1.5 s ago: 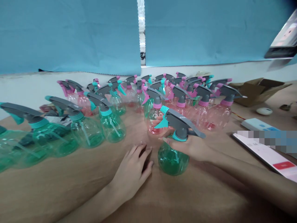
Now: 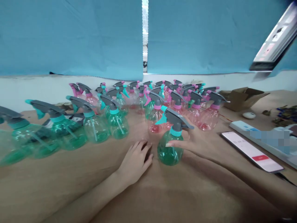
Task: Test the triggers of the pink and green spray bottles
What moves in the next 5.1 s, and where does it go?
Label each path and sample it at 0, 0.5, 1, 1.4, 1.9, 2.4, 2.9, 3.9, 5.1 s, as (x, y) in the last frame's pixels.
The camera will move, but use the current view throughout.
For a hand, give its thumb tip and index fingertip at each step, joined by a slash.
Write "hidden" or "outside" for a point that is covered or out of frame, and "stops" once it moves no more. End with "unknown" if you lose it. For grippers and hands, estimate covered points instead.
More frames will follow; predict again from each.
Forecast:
green spray bottle: (172, 143) (150, 134) (137, 121) stops
pink spray bottle: (156, 116) (156, 116) (156, 116) (156, 116) (156, 116) (156, 116) (156, 116) (159, 125) (185, 142)
left hand: (151, 154)/(152, 146) (134, 164)/(138, 155) (133, 167)/(136, 156) (138, 165)/(142, 155) (146, 160)/(148, 149) (154, 155)/(156, 145) (158, 151)/(157, 142) (151, 140)/(148, 129) (170, 164)/(167, 142)
right hand: (167, 145)/(168, 123) (148, 138)/(152, 123) (135, 121)/(139, 108) (129, 165)/(126, 154) (134, 203)/(130, 180) (152, 197)/(145, 177) (163, 127)/(164, 113) (152, 126)/(163, 118) (176, 131)/(169, 115)

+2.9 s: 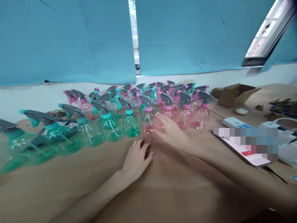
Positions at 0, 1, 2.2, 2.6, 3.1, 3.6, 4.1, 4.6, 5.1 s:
pink spray bottle: (149, 118) (150, 127) (173, 143) (166, 140) stops
left hand: (151, 152)/(150, 144) (142, 142)/(140, 132) (162, 165)/(159, 143) (152, 159)/(152, 145) (149, 159)/(151, 146) stops
right hand: (154, 129)/(155, 115) (143, 128)/(154, 120) (165, 132)/(158, 118) (158, 132)/(154, 128) (161, 134)/(157, 134) (160, 133)/(154, 127) (163, 132)/(169, 133) (159, 132)/(154, 127) (158, 131)/(159, 129)

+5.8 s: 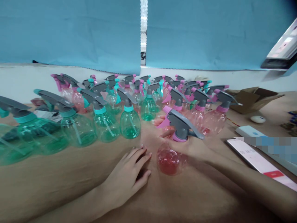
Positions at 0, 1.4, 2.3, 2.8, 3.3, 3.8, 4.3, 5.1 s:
right hand: (163, 139)/(162, 134) (172, 141)/(174, 144) (170, 137)/(169, 137) (171, 138)/(171, 137) unknown

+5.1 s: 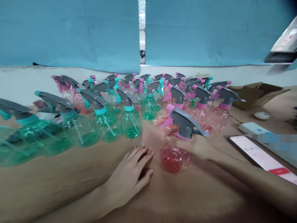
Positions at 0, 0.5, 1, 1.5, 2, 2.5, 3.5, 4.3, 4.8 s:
right hand: (170, 139)/(174, 141) (170, 140)/(172, 140) (167, 138)/(173, 140) (171, 140)/(171, 140) (171, 141)/(165, 136) (170, 140)/(158, 127) (171, 139)/(172, 139) stops

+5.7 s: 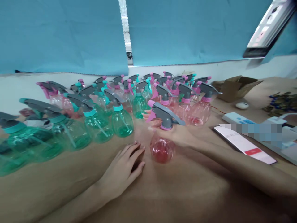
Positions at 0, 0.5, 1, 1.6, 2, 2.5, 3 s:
pink spray bottle: (163, 141) (164, 144) (157, 135) (142, 118) stops
pink spray bottle: (164, 105) (164, 105) (164, 105) (164, 105) (164, 105) (164, 105) (166, 118)
left hand: (143, 164)/(145, 150) (144, 164)/(145, 151) (142, 165)/(144, 152) (141, 164)/(143, 152) (141, 163)/(144, 152) (141, 161)/(144, 150) (146, 155)/(148, 144)
right hand: (153, 130)/(153, 129) (157, 142)/(153, 120) (156, 141)/(158, 125) (139, 119)/(148, 114) (144, 123)/(148, 108) (166, 116)/(170, 105) (162, 118)/(169, 112)

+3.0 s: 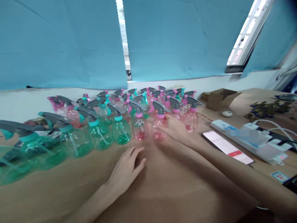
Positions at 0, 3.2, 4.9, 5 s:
pink spray bottle: (160, 126) hidden hidden (159, 143)

